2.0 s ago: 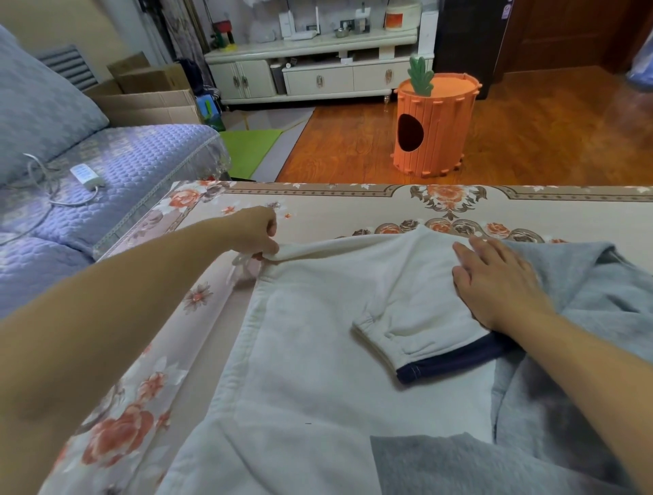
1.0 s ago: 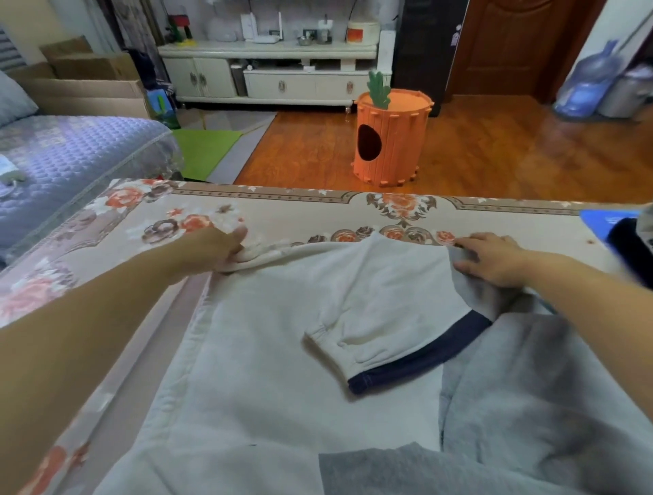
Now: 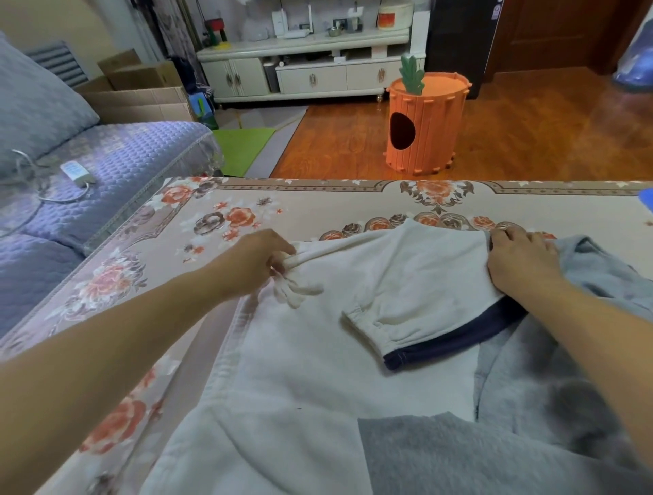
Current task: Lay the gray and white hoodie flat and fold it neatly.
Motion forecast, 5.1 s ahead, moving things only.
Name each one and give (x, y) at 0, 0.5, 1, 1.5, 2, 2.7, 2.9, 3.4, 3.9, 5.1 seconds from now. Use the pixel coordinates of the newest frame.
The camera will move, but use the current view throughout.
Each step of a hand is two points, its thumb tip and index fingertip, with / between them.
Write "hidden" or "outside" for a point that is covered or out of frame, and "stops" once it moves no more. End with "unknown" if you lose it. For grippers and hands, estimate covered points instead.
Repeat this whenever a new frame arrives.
gray and white hoodie: (418, 367) (425, 371) (433, 416) (443, 446) (447, 451) (459, 456) (448, 448) (447, 453) (452, 458) (399, 449)
left hand: (265, 261)/(289, 254) (287, 266)/(276, 257) (245, 291)/(245, 278) (221, 362)/(247, 364) (283, 376)/(272, 370) (564, 448)/(542, 380) (568, 478)/(546, 398) (371, 344)/(358, 311) (240, 359)/(205, 352) (178, 340)/(153, 352)
right hand: (502, 248)/(501, 237) (498, 255)/(502, 242) (621, 289)/(638, 283) outside outside outside/(632, 315) (582, 377)/(605, 326) (558, 387)/(586, 335) (516, 439)/(515, 367) (448, 468)/(447, 386)

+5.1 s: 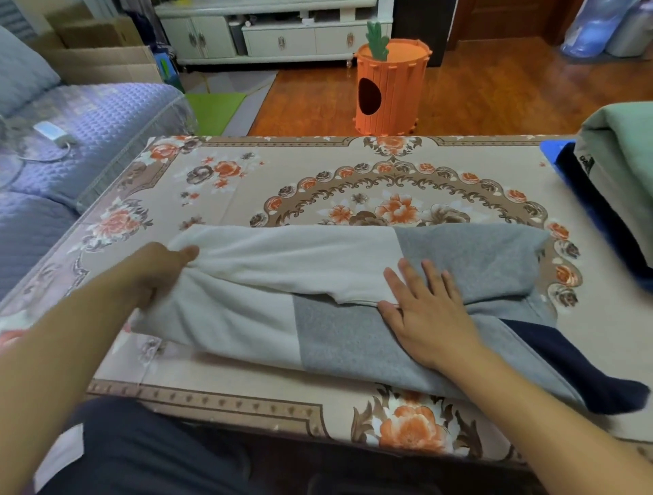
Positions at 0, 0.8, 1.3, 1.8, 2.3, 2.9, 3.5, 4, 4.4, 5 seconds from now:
gray and white hoodie: (357, 304) (477, 310) (439, 295) (471, 291) (478, 293) (468, 292) (464, 299) (456, 288) (461, 276) (455, 280)
left hand: (197, 247)/(176, 261) (539, 241)/(505, 213) (419, 169)/(417, 182) (546, 219)/(500, 181) (527, 296)/(532, 268) (474, 313)/(443, 262) (492, 314)/(461, 267) (481, 337)/(513, 324) (424, 280)/(427, 312) (395, 283)/(375, 298)
right hand: (384, 300)/(388, 265) (552, 325)/(553, 327) (532, 273)/(539, 286) (518, 302)/(531, 302) (561, 266)/(554, 263) (559, 269)/(539, 245) (448, 231)/(450, 210) (470, 235)/(489, 217) (524, 254)/(536, 212) (523, 291)/(557, 265)

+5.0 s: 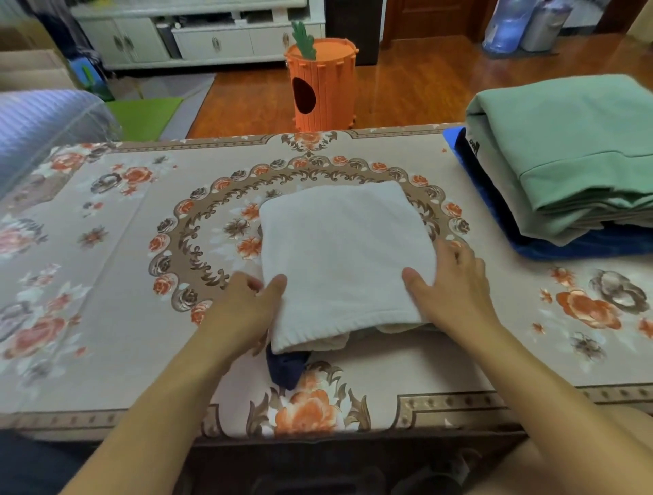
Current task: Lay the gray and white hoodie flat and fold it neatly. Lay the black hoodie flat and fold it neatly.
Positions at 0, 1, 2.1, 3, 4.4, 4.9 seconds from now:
gray and white hoodie: (345, 263) (348, 263) (618, 54) (577, 136) stops
left hand: (279, 272)/(265, 289) (304, 296)/(294, 315) (614, 95)/(620, 94) (627, 19)/outside outside outside
right hand: (408, 267)/(440, 240) (412, 284)/(434, 283) outside (639, 15)/outside (12, 198)/(11, 159) outside

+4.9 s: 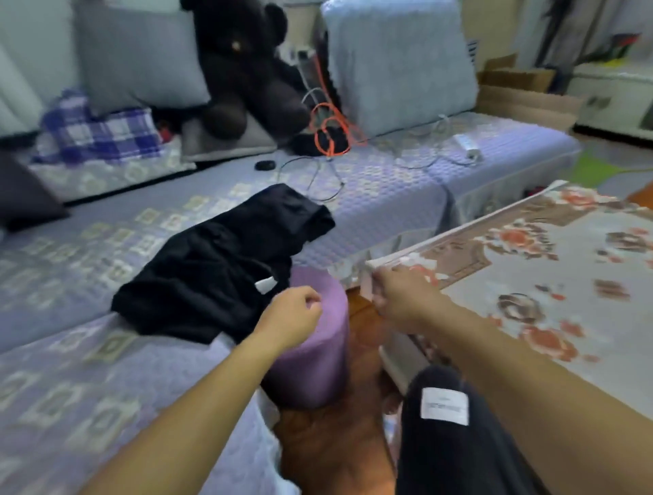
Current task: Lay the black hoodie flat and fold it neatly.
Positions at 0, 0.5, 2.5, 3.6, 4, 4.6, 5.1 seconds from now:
black hoodie: (225, 265) (223, 258) hidden outside outside outside outside
left hand: (315, 305)/(319, 304) (186, 288)/(141, 299) unknown
right hand: (375, 297)/(376, 282) (327, 306)/(324, 282) unknown

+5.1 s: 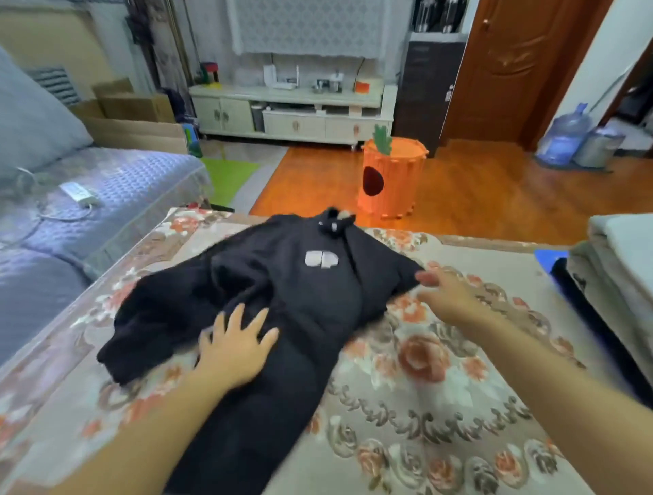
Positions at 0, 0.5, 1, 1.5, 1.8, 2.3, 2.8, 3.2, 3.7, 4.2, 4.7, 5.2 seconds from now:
black hoodie: (291, 306) (280, 302) (270, 290) (308, 306) (306, 306) (300, 301) (303, 299) (297, 293) (304, 317) (335, 340) (337, 343) (342, 350)
left hand: (271, 327)/(263, 305) (249, 339)/(244, 313) (242, 332)/(239, 306) (254, 342)/(254, 325) (250, 348)/(252, 333) (337, 361)/(343, 318) (317, 351)/(320, 311) (272, 299)/(266, 313) (283, 318)/(288, 304) (280, 473)/(281, 407) (214, 465)/(252, 434) (177, 452)/(200, 404)
right hand: (421, 293)/(417, 276) (388, 285)/(402, 281) (368, 151)/(367, 141) (443, 283)/(456, 267) (511, 319)/(532, 299) (561, 242)/(558, 239) (477, 324)/(470, 324) (371, 284)/(371, 282) (403, 242)/(412, 227) (468, 403)/(480, 392) outside (513, 413)/(516, 379)

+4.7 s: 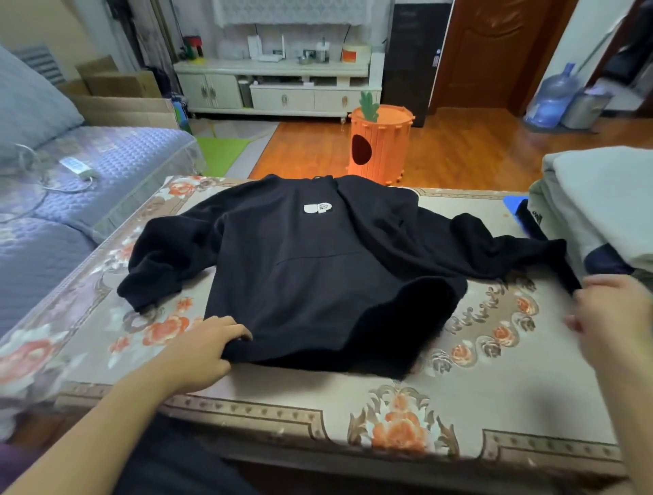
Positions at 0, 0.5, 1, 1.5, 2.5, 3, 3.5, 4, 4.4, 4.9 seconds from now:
black hoodie: (321, 270) (324, 272) (326, 286) (386, 310) (344, 297) (316, 283) (297, 263) (290, 259) (319, 289) (358, 297)
left hand: (223, 359)/(252, 339) (193, 342)/(208, 306) (161, 395)/(178, 355) (233, 333)/(232, 325) (170, 290)/(149, 278) (25, 292)/(7, 296) (31, 297)/(23, 300) (16, 280)/outside (243, 249)/(237, 241) (347, 266)/(341, 253)
right hand: (575, 302)/(571, 283) (463, 310)/(468, 287) (454, 324)/(478, 312) (553, 384)/(565, 379) (277, 265)/(271, 244) (254, 273)/(245, 255) (236, 212)/(220, 201) (209, 227)/(210, 200) (325, 259)/(334, 241) (518, 278)/(517, 280)

